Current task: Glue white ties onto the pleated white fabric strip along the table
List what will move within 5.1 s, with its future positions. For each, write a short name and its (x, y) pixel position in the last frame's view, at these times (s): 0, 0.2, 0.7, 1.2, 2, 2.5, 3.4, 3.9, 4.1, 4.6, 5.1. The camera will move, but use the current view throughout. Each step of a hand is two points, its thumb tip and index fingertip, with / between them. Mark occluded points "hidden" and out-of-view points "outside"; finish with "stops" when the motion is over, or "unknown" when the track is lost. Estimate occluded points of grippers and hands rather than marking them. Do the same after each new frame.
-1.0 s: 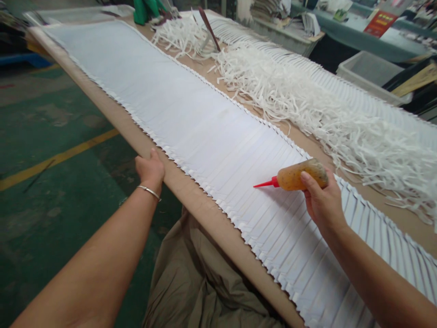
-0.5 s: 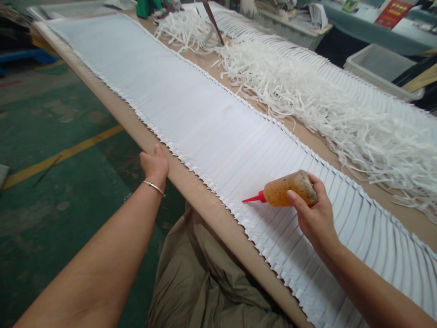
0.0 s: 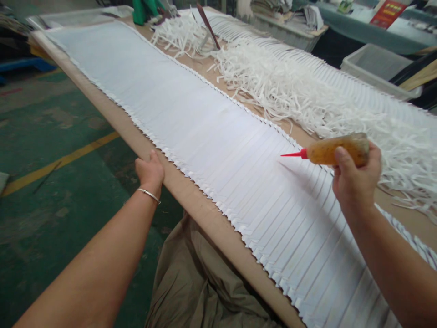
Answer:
amber glue squeeze bottle with red nozzle: (333, 151) (328, 140) (321, 134) (314, 147) (283, 182) (291, 185) (316, 131) (311, 137) (307, 143) (291, 162) (271, 183)
right hand: (334, 152)/(357, 141) (335, 133)/(344, 133) (328, 127)/(337, 128) (318, 141)/(328, 138) (285, 184)/(298, 168) (285, 195)/(310, 163) (323, 123)/(330, 126) (316, 130)/(325, 130) (312, 136)/(319, 136) (296, 159)/(304, 151) (272, 185)/(283, 168)

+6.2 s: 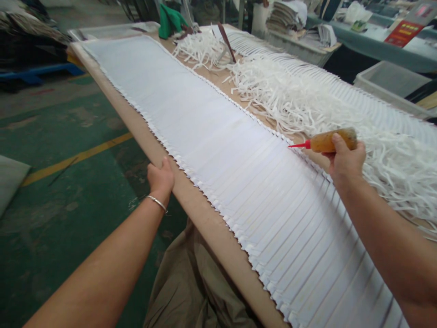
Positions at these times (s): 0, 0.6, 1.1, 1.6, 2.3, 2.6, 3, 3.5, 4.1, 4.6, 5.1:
amber glue squeeze bottle with red nozzle: (329, 142) (321, 150) (304, 169) (279, 187) (333, 146) (324, 140) (318, 140) (307, 154) (280, 176) (291, 179) (320, 138)
right hand: (333, 137)/(348, 138) (325, 145)/(338, 143) (309, 165)/(319, 158) (280, 190)/(292, 175) (339, 143)/(351, 141) (332, 133)/(341, 136) (323, 134)/(335, 135) (312, 148)/(322, 146) (283, 175)/(294, 164) (283, 189)/(311, 159) (328, 131)/(335, 133)

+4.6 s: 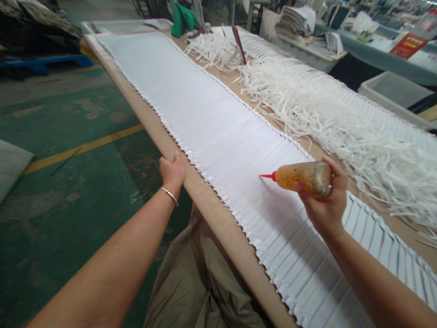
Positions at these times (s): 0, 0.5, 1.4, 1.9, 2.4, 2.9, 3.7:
amber glue squeeze bottle with red nozzle: (302, 178) (328, 142) (315, 143) (301, 157) (301, 162) (301, 167) (318, 133)
right hand: (294, 187)/(323, 159) (337, 135)/(343, 137) (319, 138)/(331, 137) (307, 152)/(317, 148) unknown

